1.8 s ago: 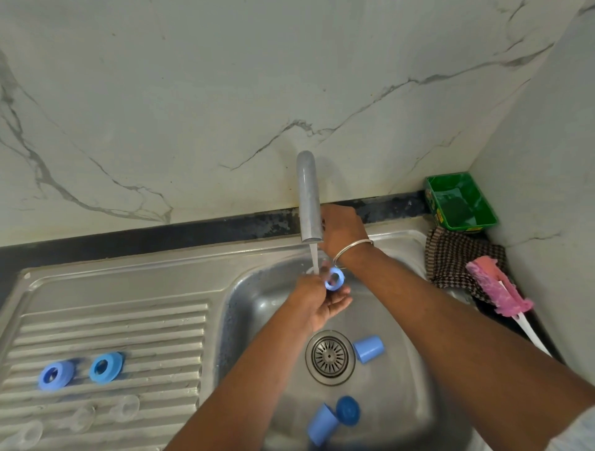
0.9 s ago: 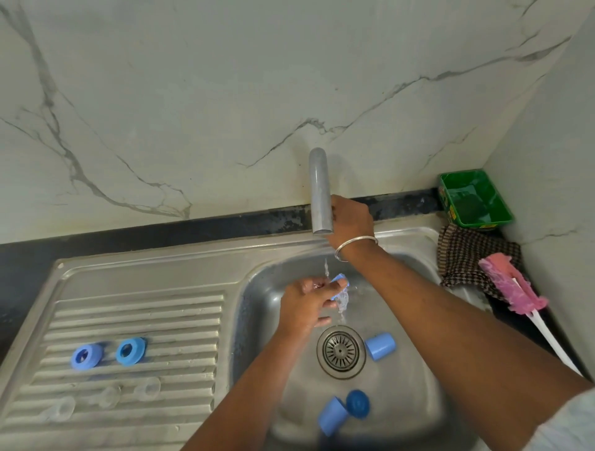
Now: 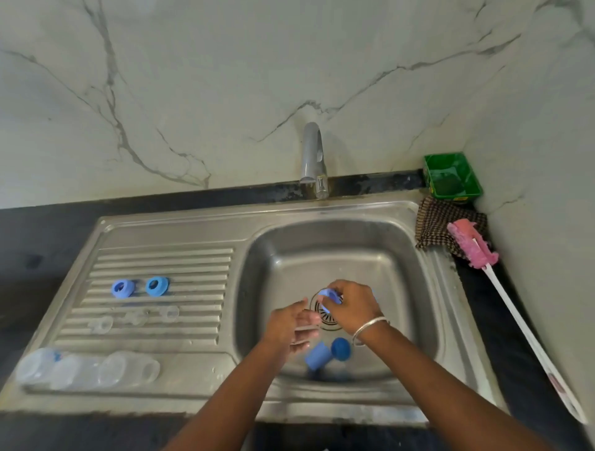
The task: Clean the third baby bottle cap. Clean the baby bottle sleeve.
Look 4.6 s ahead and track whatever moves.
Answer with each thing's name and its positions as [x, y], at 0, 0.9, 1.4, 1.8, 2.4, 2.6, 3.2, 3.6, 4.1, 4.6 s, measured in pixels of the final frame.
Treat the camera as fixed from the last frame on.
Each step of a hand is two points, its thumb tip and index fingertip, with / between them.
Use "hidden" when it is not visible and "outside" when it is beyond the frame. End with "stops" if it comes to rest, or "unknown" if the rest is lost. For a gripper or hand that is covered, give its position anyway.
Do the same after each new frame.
light blue bottle cap ring: [328, 299] [221, 266] [182, 284] stops
light blue bottle sleeve: [318, 356] [318, 356] [318, 356] [318, 356] [313, 358] [314, 361] [317, 289] [306, 270] [319, 231] [321, 223]
left hand: [309, 298]/[321, 317] [227, 326]/[227, 299] [239, 347]/[239, 320] [232, 342]/[237, 314] [229, 326]/[226, 291] [230, 323]/[230, 295] [304, 283]/[311, 306] [320, 263]/[312, 266] [333, 236]/[322, 227] [332, 229]/[323, 217]
right hand: [321, 295]/[327, 298] [216, 276]/[220, 257] [180, 289]/[179, 281] [237, 282]/[237, 274] [317, 350]/[302, 343] [317, 360]/[304, 352] [316, 288]/[327, 291] [329, 266]/[331, 262] [325, 180]/[320, 182] [323, 181]/[325, 192]

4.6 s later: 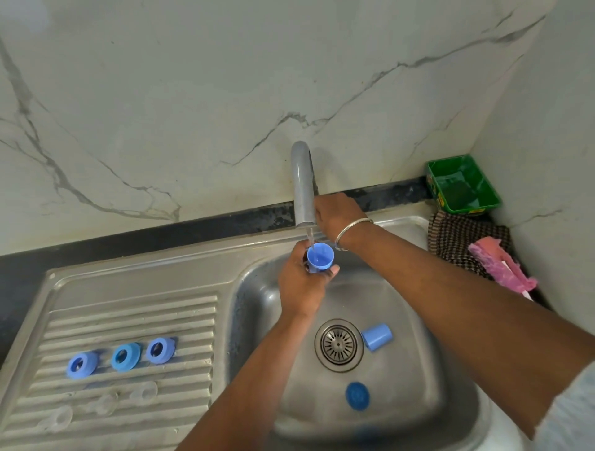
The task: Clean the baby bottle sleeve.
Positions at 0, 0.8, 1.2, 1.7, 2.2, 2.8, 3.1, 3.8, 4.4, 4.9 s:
light blue bottle sleeve: [320, 258] [325, 266] [323, 269] [335, 270] [317, 276] [314, 320] [315, 330] [342, 350] [313, 354] [293, 360]
pink sponge bottle brush with white handle: [522, 289] [522, 289] [522, 289] [522, 289] [522, 289] [522, 289] [522, 289] [497, 257] [439, 281] [306, 359]
left hand: [335, 266]/[322, 252] [333, 273]/[326, 256] [328, 276]/[323, 259] [339, 251]/[336, 268] [331, 288]/[326, 273] [322, 300]/[316, 309] [323, 314]/[323, 329] [341, 339]/[335, 344] [305, 333]/[322, 344] [281, 337]/[304, 343]
right hand: [317, 208]/[322, 223] [314, 205]/[313, 215] [315, 206]/[312, 214] [315, 208]/[312, 217] [313, 205]/[310, 214] [308, 206]/[308, 206] [315, 226]/[314, 210] [498, 271]/[513, 251] [448, 300]/[443, 263] [308, 361]/[296, 324]

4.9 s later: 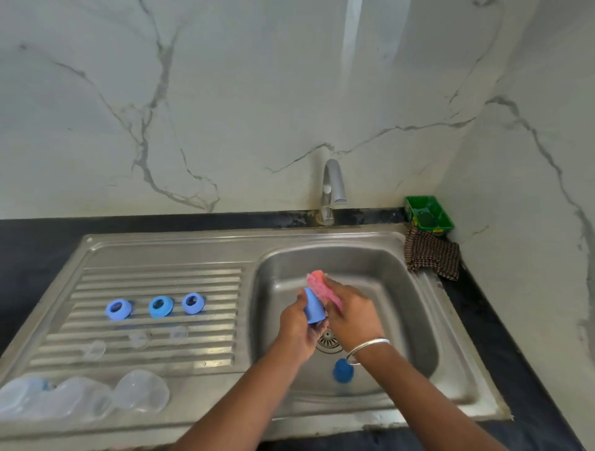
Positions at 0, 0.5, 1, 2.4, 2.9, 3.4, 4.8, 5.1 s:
light blue bottle sleeve: [312, 306] [297, 295] [298, 311] [297, 305] [306, 309] [305, 314] [298, 324] [300, 318]
pink sponge bottle brush with white handle: [328, 296] [316, 319] [311, 302] [324, 320] [329, 307] [330, 311] [362, 313] [353, 323]
left hand: [304, 290]/[321, 296] [283, 286]/[308, 296] [289, 282]/[309, 285] [277, 287]/[308, 294] [295, 288]/[313, 294] [307, 289]/[321, 300] [309, 321]/[300, 319] [312, 329]/[310, 308]
right hand: [327, 301]/[320, 275] [321, 335]/[302, 303] [313, 310]/[301, 280] [314, 320]/[304, 302] [317, 303]/[312, 286] [316, 302]/[311, 299] [353, 315]/[343, 296] [343, 329]/[326, 312]

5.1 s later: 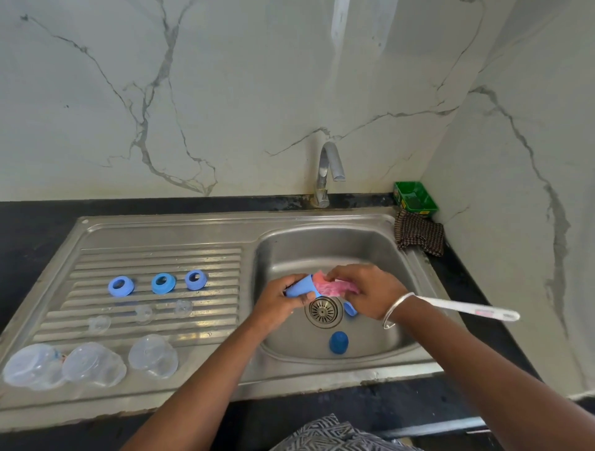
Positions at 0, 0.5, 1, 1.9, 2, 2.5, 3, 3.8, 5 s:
light blue bottle sleeve: [301, 287] [304, 287] [298, 282] [306, 279] [304, 277] [294, 290] [306, 274] [322, 279] [332, 240]
pink sponge bottle brush with white handle: [351, 288] [342, 297] [340, 283] [336, 273] [335, 281] [331, 286] [337, 281] [391, 262] [445, 245]
left hand: [313, 297]/[311, 279] [318, 302]/[316, 274] [311, 294]/[311, 268] [317, 278]/[317, 274] [312, 287]/[313, 265] [305, 279]/[309, 282] [316, 281]/[316, 266] [331, 282]/[325, 274] [342, 247]/[330, 235]
right hand: [343, 293]/[326, 279] [321, 291]/[323, 286] [339, 284]/[334, 277] [344, 270]/[339, 268] [341, 279]/[339, 288] [341, 281]/[331, 280] [340, 283]/[338, 286] [397, 270]/[394, 270] [381, 230]/[383, 221]

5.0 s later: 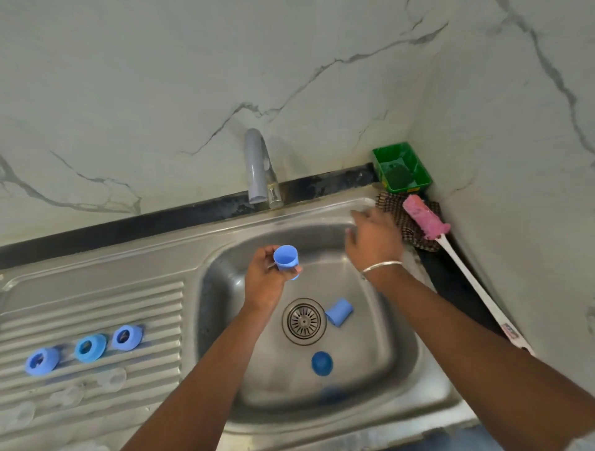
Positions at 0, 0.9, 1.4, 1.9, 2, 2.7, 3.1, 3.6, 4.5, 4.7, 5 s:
light blue bottle sleeve: [286, 260] [278, 243] [274, 235] [272, 239] [281, 238] [277, 247] [284, 255] [263, 286] [268, 307] [219, 295] [130, 296]
left hand: [300, 269]/[284, 253] [294, 258]/[276, 238] [288, 238]/[274, 225] [273, 226]/[281, 243] [288, 230]/[283, 242] [294, 258]/[281, 236] [291, 244]/[286, 247] [261, 273]/[279, 290] [235, 336]/[239, 338] [212, 347]/[221, 335] [197, 357]/[211, 338]
right hand: [352, 233]/[355, 218] [276, 193]/[277, 199] [273, 195]/[275, 197] [274, 198]/[276, 197] [273, 199]/[276, 199] [274, 199]/[276, 197] [272, 199]/[275, 198] [272, 210]/[273, 201] [257, 320]/[267, 298] [220, 307]/[226, 287] [142, 304]/[134, 284]

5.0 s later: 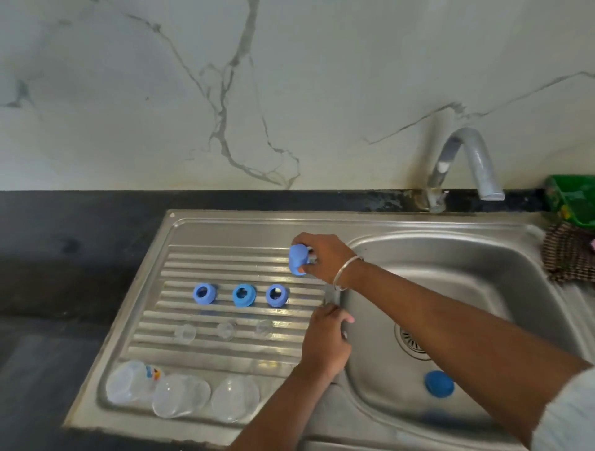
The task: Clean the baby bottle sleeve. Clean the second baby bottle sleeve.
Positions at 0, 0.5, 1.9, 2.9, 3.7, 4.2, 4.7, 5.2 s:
light blue bottle sleeve: [298, 259] [279, 258] [288, 257] stops
dark blue bottle sleeve: [439, 383] [439, 383] [428, 354] [437, 250] [438, 255] [431, 250] [449, 265] [443, 257]
left hand: [337, 334]/[351, 321] [335, 335]/[350, 325] [398, 325]/[389, 327] [456, 262]/[443, 240] [459, 270]/[439, 247] [447, 239]/[435, 245] [475, 263]/[448, 257] [459, 268]/[447, 242]
right hand: [301, 269]/[296, 249] [280, 270]/[279, 248] [429, 362]/[429, 344] [450, 194]/[440, 194] [447, 191]/[442, 197] stops

